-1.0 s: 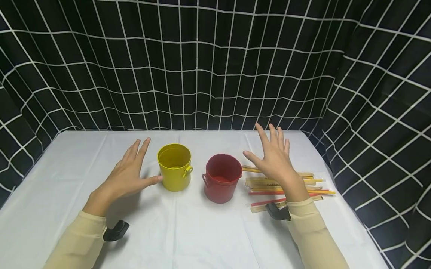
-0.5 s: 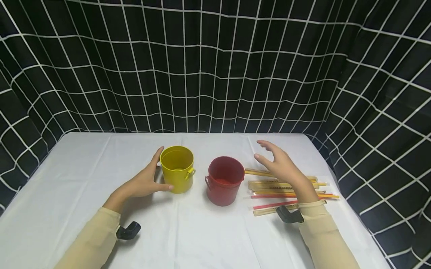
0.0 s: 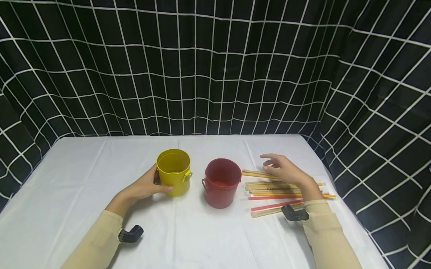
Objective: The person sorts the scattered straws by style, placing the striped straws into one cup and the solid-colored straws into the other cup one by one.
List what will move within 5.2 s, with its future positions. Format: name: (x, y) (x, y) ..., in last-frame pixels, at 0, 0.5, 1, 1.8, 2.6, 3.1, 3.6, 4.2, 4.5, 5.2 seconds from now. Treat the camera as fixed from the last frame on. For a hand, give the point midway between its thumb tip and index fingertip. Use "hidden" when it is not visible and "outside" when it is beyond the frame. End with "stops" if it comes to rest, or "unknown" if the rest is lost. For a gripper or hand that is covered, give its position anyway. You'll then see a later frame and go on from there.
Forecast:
brown paper-wrapped straw: (275, 176) (275, 176) (274, 176) (276, 171) (272, 151) (276, 142) (290, 132) (273, 124) (256, 121) (224, 134)
right hand: (266, 160) (269, 168) (270, 171) (271, 166) (273, 146) (282, 138) (297, 129) (280, 123) (267, 121) (237, 132)

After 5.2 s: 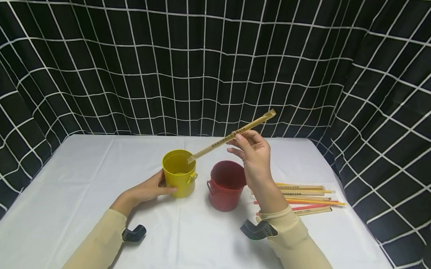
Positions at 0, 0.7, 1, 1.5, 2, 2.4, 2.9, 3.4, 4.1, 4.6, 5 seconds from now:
brown paper-wrapped straw: (232, 136) (214, 147) (211, 149) (200, 159) stops
right hand: (244, 135) (228, 145) (225, 147) (230, 140) (255, 135) (269, 142) (268, 149) (269, 154) (270, 178) (274, 182) (276, 183)

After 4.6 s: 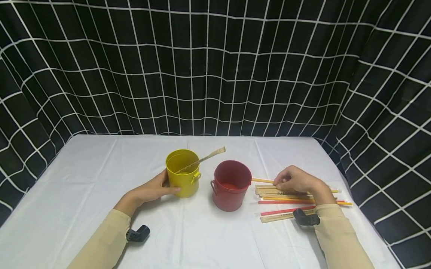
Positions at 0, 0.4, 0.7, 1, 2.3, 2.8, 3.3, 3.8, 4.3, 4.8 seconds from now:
brown paper-wrapped straw: (291, 188) (292, 186) (291, 184) (290, 176) (312, 135) (286, 132) (236, 140) (220, 150) (213, 153) (201, 156)
right hand: (279, 182) (280, 183) (280, 179) (279, 170) (319, 125) (298, 125) (252, 133) (238, 141) (230, 146) (232, 145)

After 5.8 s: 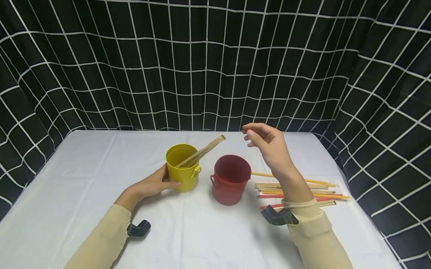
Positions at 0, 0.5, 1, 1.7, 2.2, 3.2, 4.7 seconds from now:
brown paper-wrapped straw: (277, 186) (277, 186) (277, 186) (277, 186) (291, 187) (291, 187) (311, 164)
right hand: (252, 132) (275, 145) (280, 160) (281, 180) (283, 183) (283, 185) (291, 154)

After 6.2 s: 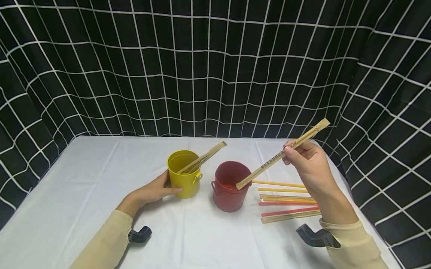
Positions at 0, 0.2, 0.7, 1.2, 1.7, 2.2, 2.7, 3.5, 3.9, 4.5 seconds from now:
brown paper-wrapped straw: (283, 153) (278, 148) (260, 136) (231, 147) (223, 151) (224, 149) (222, 152) (204, 161) stops
right hand: (286, 148) (281, 142) (264, 132) (241, 143) (234, 146) (234, 146) (231, 149) (240, 143) (245, 141) (254, 139)

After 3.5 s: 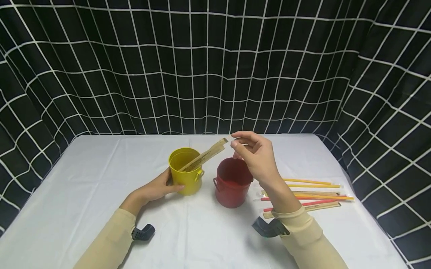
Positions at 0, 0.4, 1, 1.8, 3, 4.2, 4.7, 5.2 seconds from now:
brown paper-wrapped straw: (301, 194) (301, 194) (301, 194) (301, 194) (295, 193) (297, 189) (293, 172) (297, 168)
right hand: (240, 140) (245, 138) (254, 135) (286, 167) (286, 186) (286, 184) (287, 166) (293, 158)

